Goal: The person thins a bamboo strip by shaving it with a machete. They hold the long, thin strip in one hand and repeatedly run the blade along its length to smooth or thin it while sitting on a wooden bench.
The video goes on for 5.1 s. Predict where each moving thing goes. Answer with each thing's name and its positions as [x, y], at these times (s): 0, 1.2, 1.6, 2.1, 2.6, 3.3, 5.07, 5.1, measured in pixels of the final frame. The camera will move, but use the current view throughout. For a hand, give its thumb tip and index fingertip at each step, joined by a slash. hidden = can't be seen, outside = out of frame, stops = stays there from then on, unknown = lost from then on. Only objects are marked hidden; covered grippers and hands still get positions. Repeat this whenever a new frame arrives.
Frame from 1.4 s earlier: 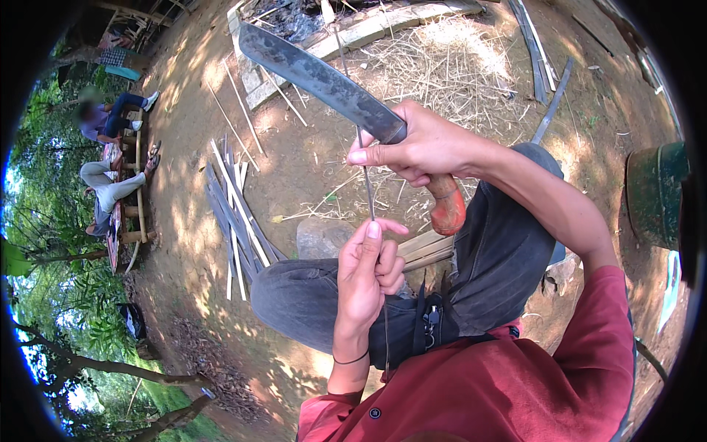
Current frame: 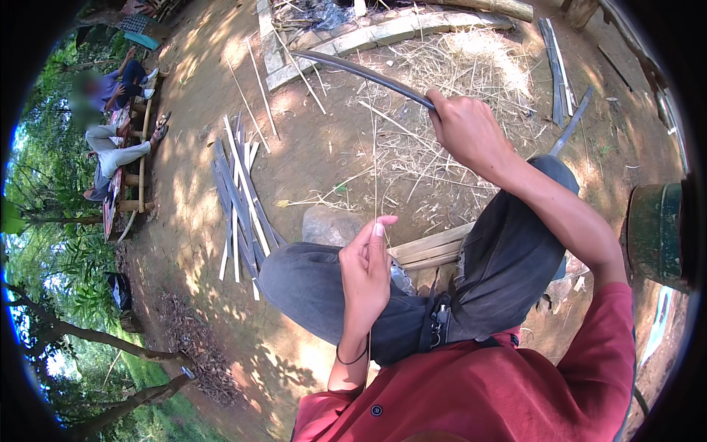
machete with red wooden handle: [395, 87] [372, 176] [371, 198] [366, 178] [374, 208] [389, 126] [415, 101] [414, 101]
long thin bamboo strip: [376, 210] [367, 208] [368, 212] [373, 211] [370, 189] [372, 213] [407, 242] [407, 242]
left hand: [380, 226]/[394, 220] [371, 217]/[389, 217] [372, 219]/[391, 224] [377, 222]/[392, 217] [378, 218]/[385, 240] [376, 228]/[397, 230] [403, 267]/[409, 286] [404, 267]/[411, 287]
right hand: [437, 111]/[441, 108] [424, 182]/[417, 166] [423, 191]/[413, 170] [420, 191]/[413, 175] [427, 204]/[410, 181] [429, 150]/[427, 139] [407, 124]/[413, 141] [405, 125]/[409, 142]

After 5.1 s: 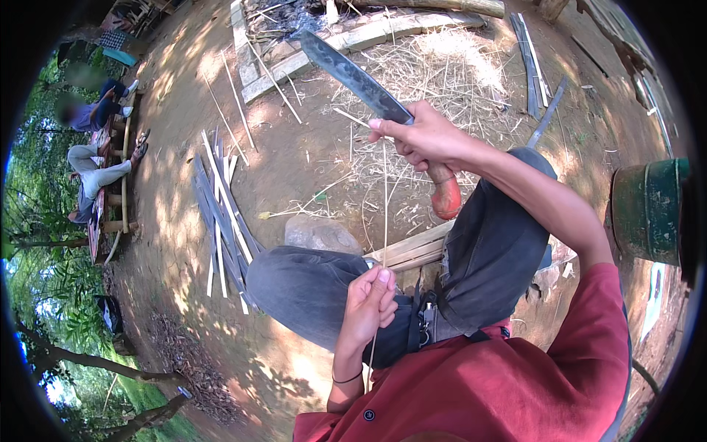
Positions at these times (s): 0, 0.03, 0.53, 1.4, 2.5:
machete with red wooden handle: [384, 104] [384, 104] [363, 141] [375, 89] [415, 64]
long thin bamboo strip: [386, 243] [385, 244] [369, 214] [357, 213] [306, 221]
left hand: [384, 268]/[392, 288] [385, 269]/[393, 288] [370, 207]/[390, 220] [352, 223]/[360, 248] [292, 219]/[300, 240]
right hand: [377, 127]/[385, 143] [375, 128]/[380, 145] [369, 182]/[372, 189] [414, 125]/[411, 113] [422, 93]/[429, 93]

